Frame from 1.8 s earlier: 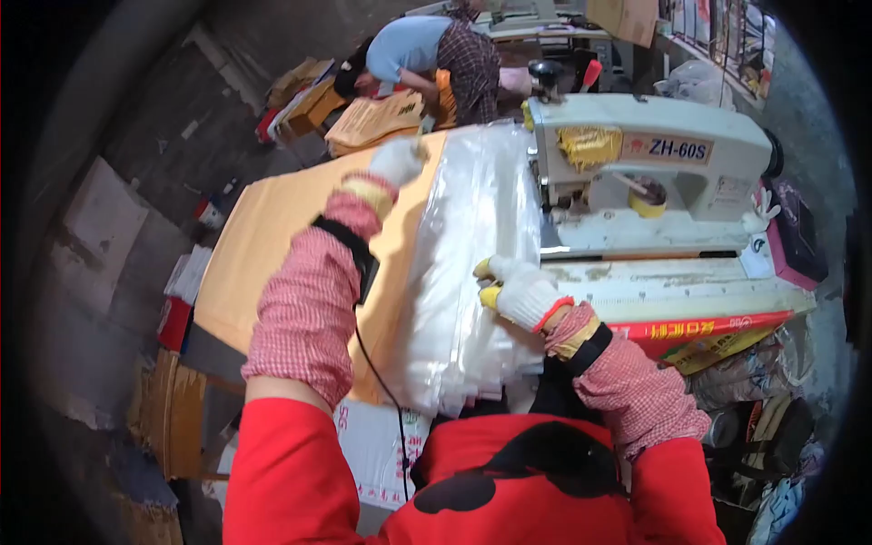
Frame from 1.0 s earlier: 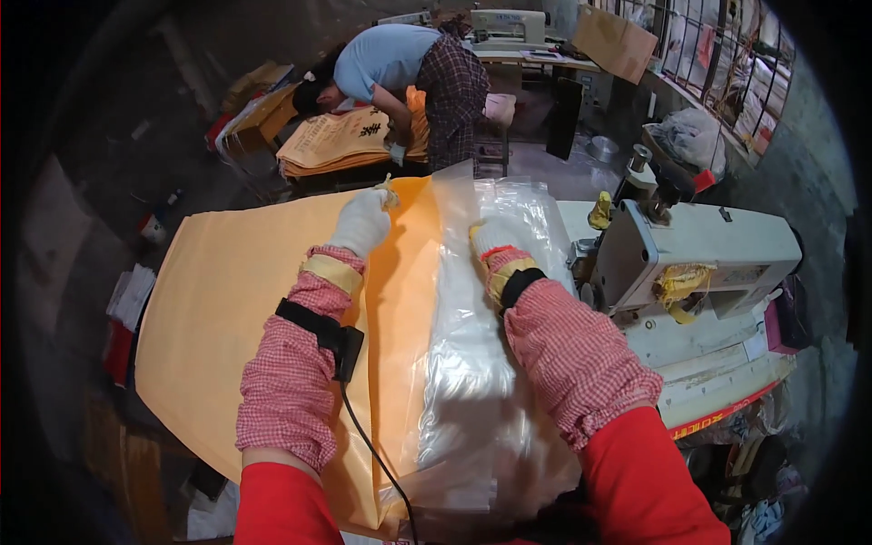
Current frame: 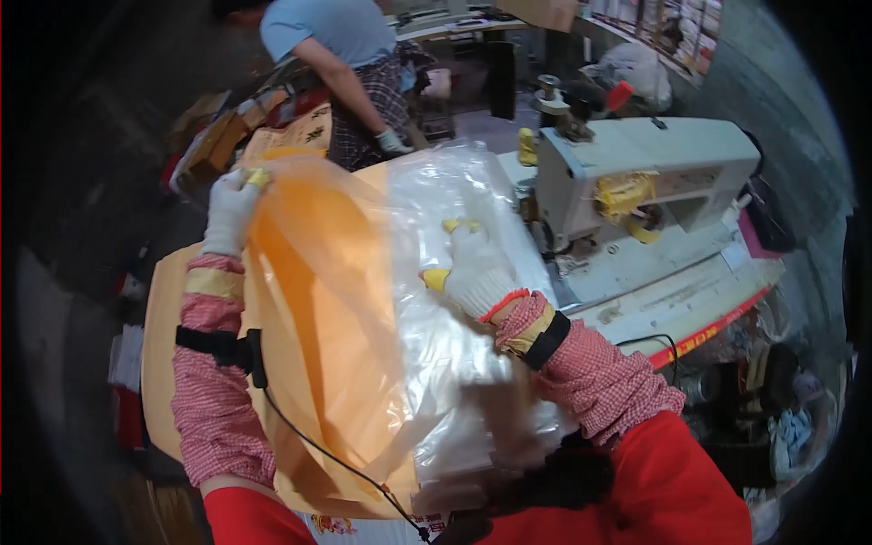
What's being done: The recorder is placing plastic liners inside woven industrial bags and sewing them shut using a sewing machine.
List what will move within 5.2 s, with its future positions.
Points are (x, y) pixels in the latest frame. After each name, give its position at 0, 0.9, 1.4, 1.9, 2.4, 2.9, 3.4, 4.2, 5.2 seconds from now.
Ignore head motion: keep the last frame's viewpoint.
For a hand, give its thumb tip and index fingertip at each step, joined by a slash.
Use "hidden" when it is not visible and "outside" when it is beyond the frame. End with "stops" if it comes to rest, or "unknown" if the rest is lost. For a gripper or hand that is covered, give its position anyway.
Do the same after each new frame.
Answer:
orange woven bag with plastic liner: (320, 320) (296, 360) (296, 360) (296, 360) (296, 360) (296, 360) (285, 370) (330, 355) (345, 342)
stack of orange bags with liners: (429, 354) (429, 354) (415, 355) (390, 381) (420, 391) (368, 404) (383, 411) (455, 363) (455, 363)
left hand: (264, 174)/(266, 178) (281, 242)/(286, 218) (237, 467)/(249, 458) (246, 458)/(243, 444) (255, 478)/(252, 464) (225, 481)/(218, 482) (390, 454)/(376, 436) (473, 455)/(466, 434) (314, 222)/(322, 220)
right hand: (427, 273)/(455, 223) (467, 241)/(485, 209) (545, 305)/(550, 265) (479, 314)/(487, 304) (515, 296)/(519, 291) (461, 306)/(464, 300) (525, 328)/(517, 303) (528, 349)/(521, 323) (447, 228)/(461, 209)

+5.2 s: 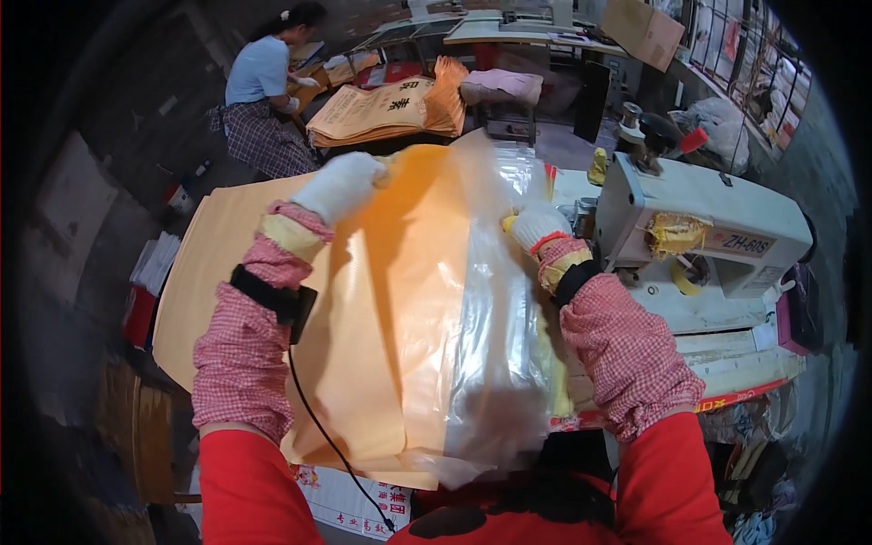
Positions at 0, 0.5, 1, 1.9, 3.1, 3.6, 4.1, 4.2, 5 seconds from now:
orange woven bag with plastic liner: (368, 307) (386, 290) (308, 294) (262, 321) (435, 359) (405, 293) (430, 264) (420, 296) (427, 322)
left hand: (372, 185)/(380, 185) (348, 157)/(351, 157) (232, 148)/(238, 143) (294, 0)/(285, 5) (546, 246)/(551, 246) (504, 267)/(507, 262) (556, 463)/(597, 422) (505, 535)/(529, 501) outside
right hand: (495, 225)/(513, 212) (462, 226)/(461, 234) (346, 306)/(339, 287) (356, 344)/(363, 319) (573, 476)/(582, 470) (580, 309)/(573, 298) (578, 299)/(574, 291) (579, 300)/(572, 290) (511, 436)/(511, 431)

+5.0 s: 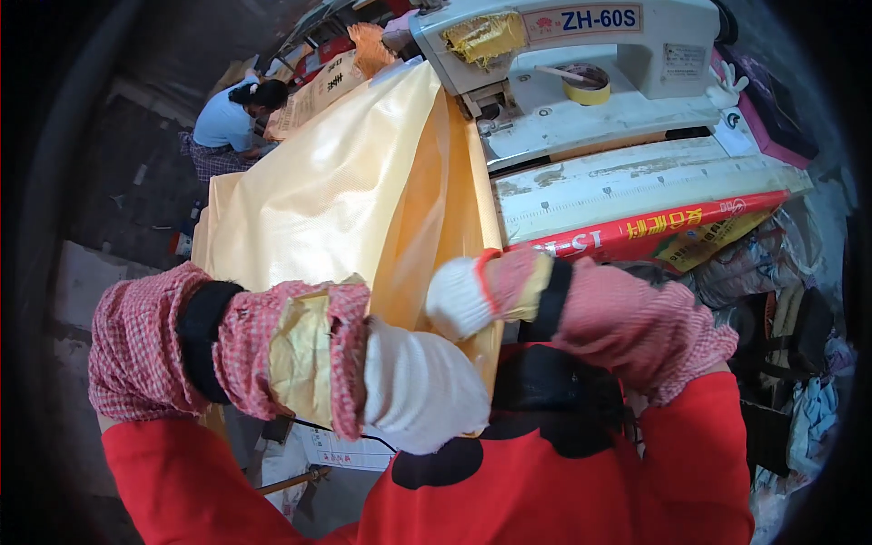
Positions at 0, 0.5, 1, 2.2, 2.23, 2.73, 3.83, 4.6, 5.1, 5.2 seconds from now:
orange woven bag with plastic liner: (347, 211) (350, 241) (371, 146) (373, 204) (374, 205) (371, 211) (357, 241) (380, 150) (375, 229) (368, 179)
left hand: (441, 441)/(432, 420) (451, 421)/(453, 407) (374, 295)/(373, 287) (479, 437)/(467, 428) (517, 439)/(498, 430) (431, 357)/(439, 333) (491, 372)/(491, 356) (350, 260)/(355, 240) (450, 234)/(450, 222) (422, 302)/(421, 290)
right hand: (457, 294)/(459, 291) (479, 185)/(487, 180) (470, 189)/(474, 190) (466, 180)/(468, 179) (466, 174)/(469, 173) (483, 186)/(478, 152) (487, 284)/(505, 252) (490, 205)/(489, 205) (500, 198)/(497, 176) (507, 215)/(507, 185)

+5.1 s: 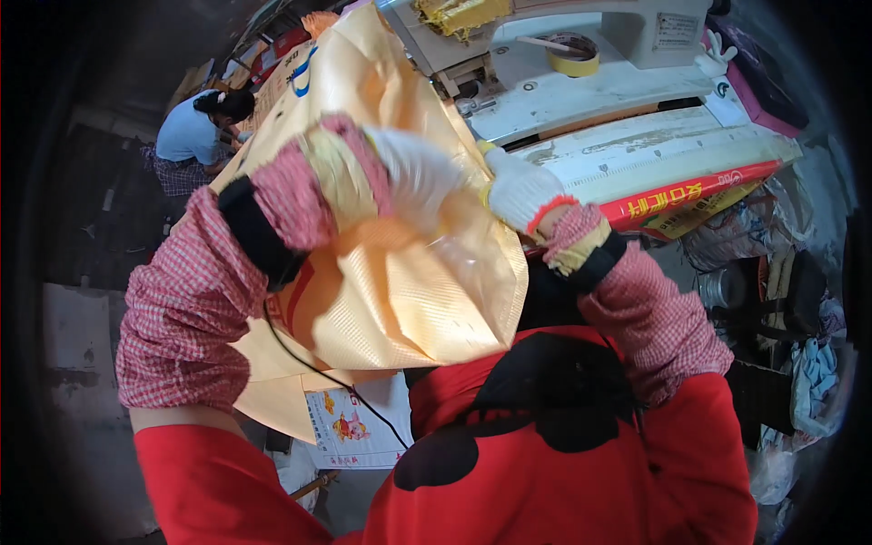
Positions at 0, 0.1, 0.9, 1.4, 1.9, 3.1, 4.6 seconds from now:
orange woven bag with plastic liner: (354, 238) (337, 184) (315, 198) (307, 202) (317, 196) (326, 190) (323, 178)
left hand: (442, 238)/(440, 222) (420, 317)/(416, 302) (459, 219)/(456, 189) (470, 189)/(465, 181) (485, 260)/(463, 258) (409, 316)/(412, 305) (474, 192)/(483, 186)
right hand: (491, 187)/(484, 161) (499, 205)/(495, 170) (511, 323)/(508, 300) (492, 177)/(491, 196) (482, 195)/(483, 201) (456, 179)/(467, 186) (482, 265)/(490, 263)

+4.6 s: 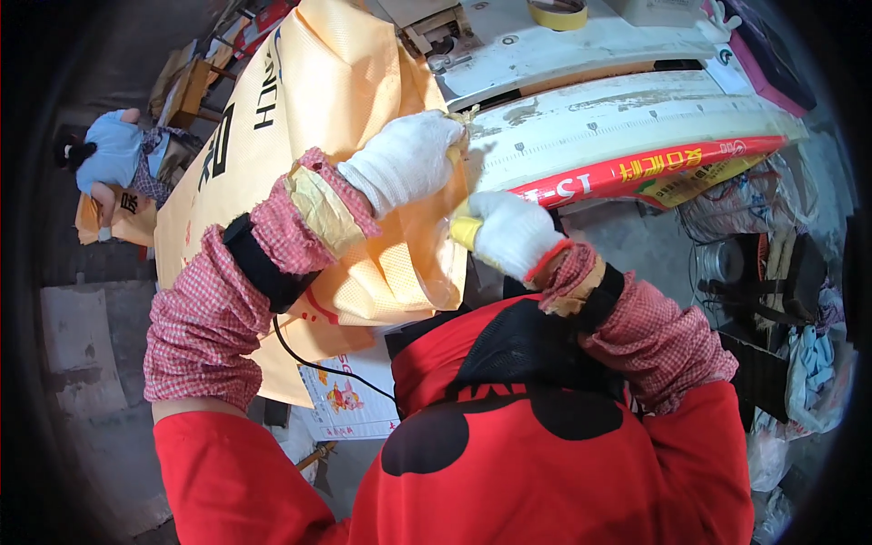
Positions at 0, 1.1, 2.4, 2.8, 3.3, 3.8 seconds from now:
orange woven bag with plastic liner: (293, 150) (276, 162) (253, 175) (247, 223) stops
left hand: (443, 153)/(454, 146) (392, 159)/(389, 148) (357, 145)/(356, 126) (292, 363)/(287, 351) (281, 369)/(268, 362) (308, 357)/(300, 349)
right hand: (454, 231)/(464, 228) (444, 134)/(468, 137) (519, 47)/(521, 23) outside outside (593, 24)/(591, 19)

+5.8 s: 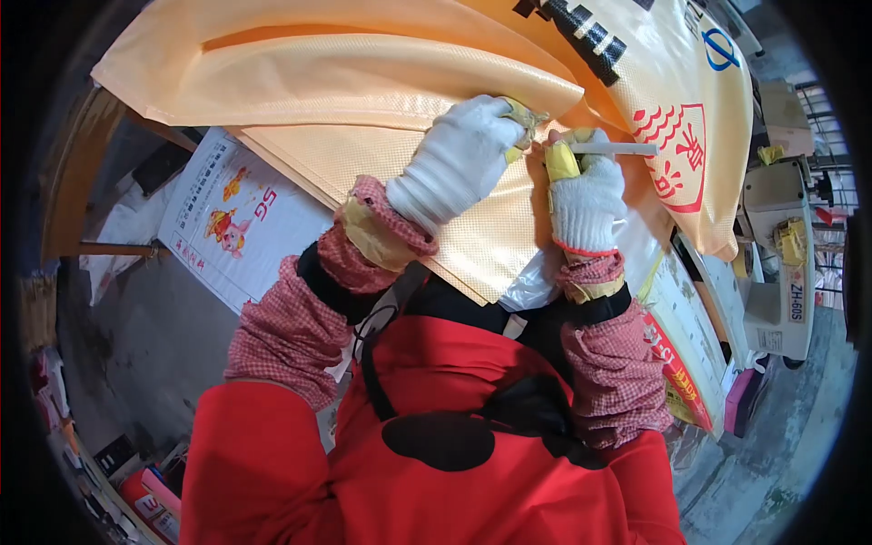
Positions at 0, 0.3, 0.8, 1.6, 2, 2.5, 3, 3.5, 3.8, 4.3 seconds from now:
orange woven bag with plastic liner: (477, 61) (477, 61) (477, 61) (477, 61) (477, 61) (477, 61) (477, 61) (477, 61) (477, 61) (528, 44)
left hand: (511, 141)/(517, 132) (510, 135)/(514, 125) (448, 220)/(471, 188) (367, 146)/(437, 91) (399, 154)/(433, 101) (410, 166)/(476, 130) (427, 188)/(416, 182) (355, 144)/(345, 145) (354, 140)/(349, 125) (342, 82)/(360, 30)
right hand: (549, 139)/(565, 143) (540, 141)/(556, 144) (717, 296)/(728, 291) (751, 278)/(748, 272) (737, 288)/(749, 274) (727, 249)/(724, 243) (711, 248)/(714, 252) (753, 307)/(757, 309) (747, 306)/(764, 305) (677, 255)/(701, 246)

